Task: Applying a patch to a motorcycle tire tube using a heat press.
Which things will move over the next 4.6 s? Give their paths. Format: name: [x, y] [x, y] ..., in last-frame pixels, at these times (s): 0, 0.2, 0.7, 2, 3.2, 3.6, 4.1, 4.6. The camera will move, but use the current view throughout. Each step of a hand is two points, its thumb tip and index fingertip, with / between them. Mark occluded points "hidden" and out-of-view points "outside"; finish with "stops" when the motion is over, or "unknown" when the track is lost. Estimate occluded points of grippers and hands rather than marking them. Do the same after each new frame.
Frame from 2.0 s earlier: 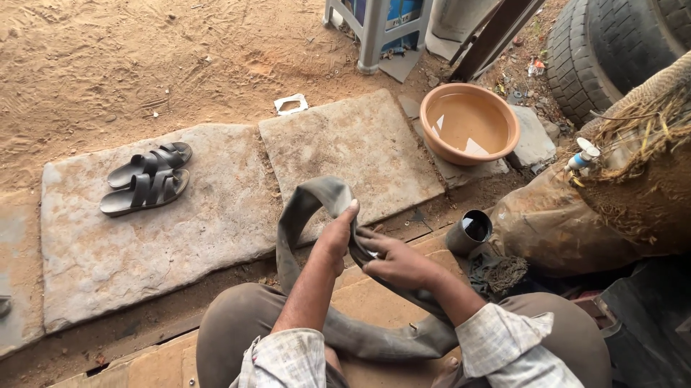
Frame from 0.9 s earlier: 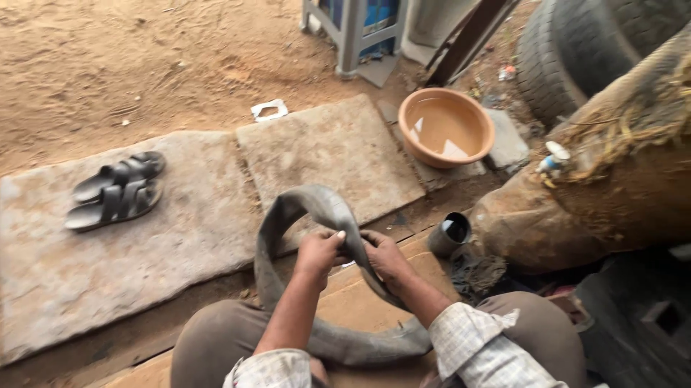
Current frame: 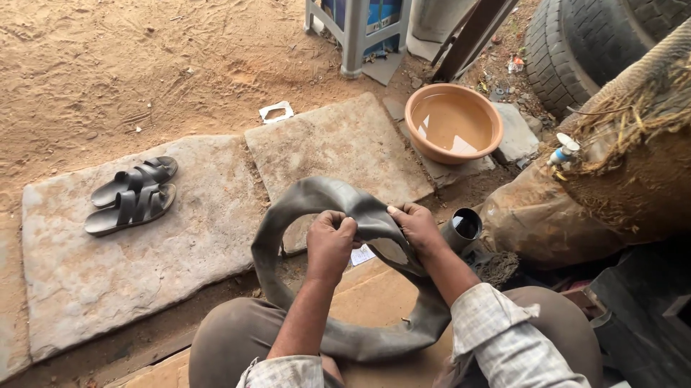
left hand: [351, 218]/[351, 220] [341, 212]/[342, 215] [367, 220]/[365, 229] [370, 221]/[365, 223] [362, 218]/[362, 229] [367, 221]/[365, 230] [381, 234]/[383, 231] [368, 228]/[370, 226]
right hand: [390, 208]/[386, 213] [384, 211]/[380, 227] [378, 214]/[370, 225] [381, 214]/[372, 222] [383, 217]/[372, 223] [383, 215]/[378, 217] [378, 212]/[377, 212] [385, 219]/[379, 221]

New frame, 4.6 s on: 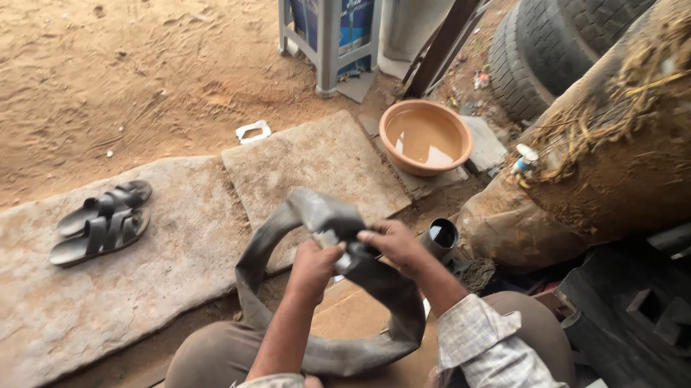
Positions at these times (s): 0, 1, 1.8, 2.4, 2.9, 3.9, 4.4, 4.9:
black rubber inner tube: [330, 282] [317, 280] [316, 287] [295, 282] [312, 286] [303, 288] [306, 287] [311, 284]
left hand: [343, 245]/[346, 243] [338, 234]/[340, 228] [295, 218]/[325, 217] [298, 218]/[323, 216] [306, 213]/[310, 215] [297, 214]/[301, 216] [306, 216]/[312, 222] [314, 216]/[322, 218]
right hand: [360, 235]/[355, 238] [344, 260]/[352, 218] [348, 255]/[340, 233] [340, 247]/[345, 231] [325, 267]/[333, 240] [319, 266]/[321, 240] [324, 259]/[327, 247] [330, 256]/[336, 236]

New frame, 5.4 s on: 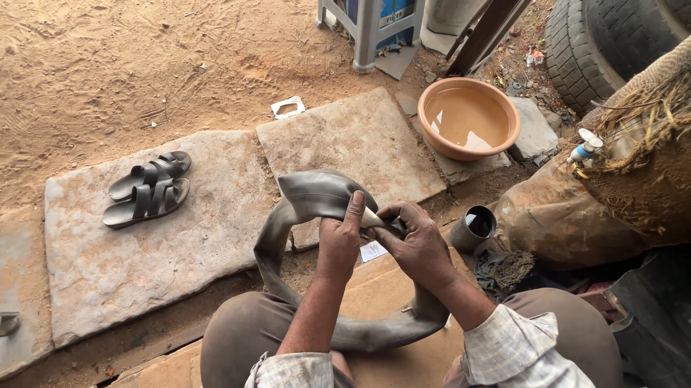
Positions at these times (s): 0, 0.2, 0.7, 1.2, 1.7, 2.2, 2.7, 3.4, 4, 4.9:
black rubber inner tube: [351, 262] [351, 261] [351, 259] [350, 260] [350, 260] [351, 261] [350, 261] [351, 260] [351, 264] [368, 250]
left hand: [359, 197]/[368, 204] [359, 197]/[367, 204] [365, 197]/[366, 213] [360, 194]/[361, 208] [354, 193]/[357, 208] [355, 194]/[357, 207] [367, 200]/[369, 205] [363, 198]/[369, 211] [359, 198]/[352, 188] [406, 338]/[398, 306]
right hand: [371, 232]/[381, 218] [375, 231]/[382, 216] [371, 233]/[378, 213] [369, 233]/[377, 224] [367, 231]/[377, 218] [368, 232]/[377, 223] [374, 226]/[382, 218] [380, 224]/[383, 217] [397, 216]/[397, 202] [448, 171]/[435, 166]

